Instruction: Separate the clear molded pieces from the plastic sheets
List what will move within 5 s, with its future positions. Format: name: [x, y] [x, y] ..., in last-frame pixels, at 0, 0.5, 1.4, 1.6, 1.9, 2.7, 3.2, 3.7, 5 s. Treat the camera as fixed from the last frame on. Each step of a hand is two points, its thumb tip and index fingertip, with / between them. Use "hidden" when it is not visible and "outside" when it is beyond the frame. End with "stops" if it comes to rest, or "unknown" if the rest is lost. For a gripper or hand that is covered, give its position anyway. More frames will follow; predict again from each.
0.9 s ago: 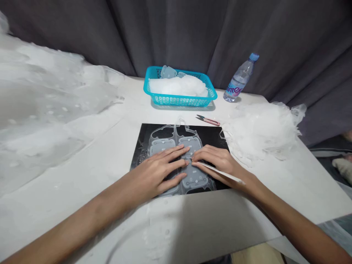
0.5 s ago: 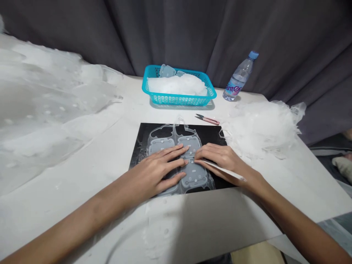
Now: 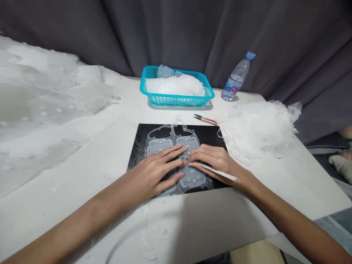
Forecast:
white craft knife: [215, 171] [216, 170] [222, 155] [223, 176] [241, 168] [210, 170] [208, 172] [213, 162] [204, 159]
clear molded plastic piece: [188, 144] [188, 144] [190, 138] [178, 142] [180, 153] [177, 149] [178, 151] [180, 155] [185, 167]
clear molded plastic sheet: [174, 161] [174, 161] [177, 161] [177, 165] [172, 170] stops
left hand: [183, 177]/[187, 167] [184, 176]/[187, 167] [182, 173]/[186, 164] [177, 149]/[175, 162] [182, 149]/[187, 156] [181, 151]/[184, 152] [185, 156]/[183, 154] [186, 155]/[187, 148] [191, 168]/[191, 174]
right hand: [193, 165]/[189, 166] [193, 165]/[191, 165] [200, 138]/[195, 134] [195, 157]/[186, 149] [205, 153]/[197, 156] [191, 157]/[189, 161] [191, 159]/[189, 163] [194, 157]/[191, 155] [192, 152]/[189, 154]

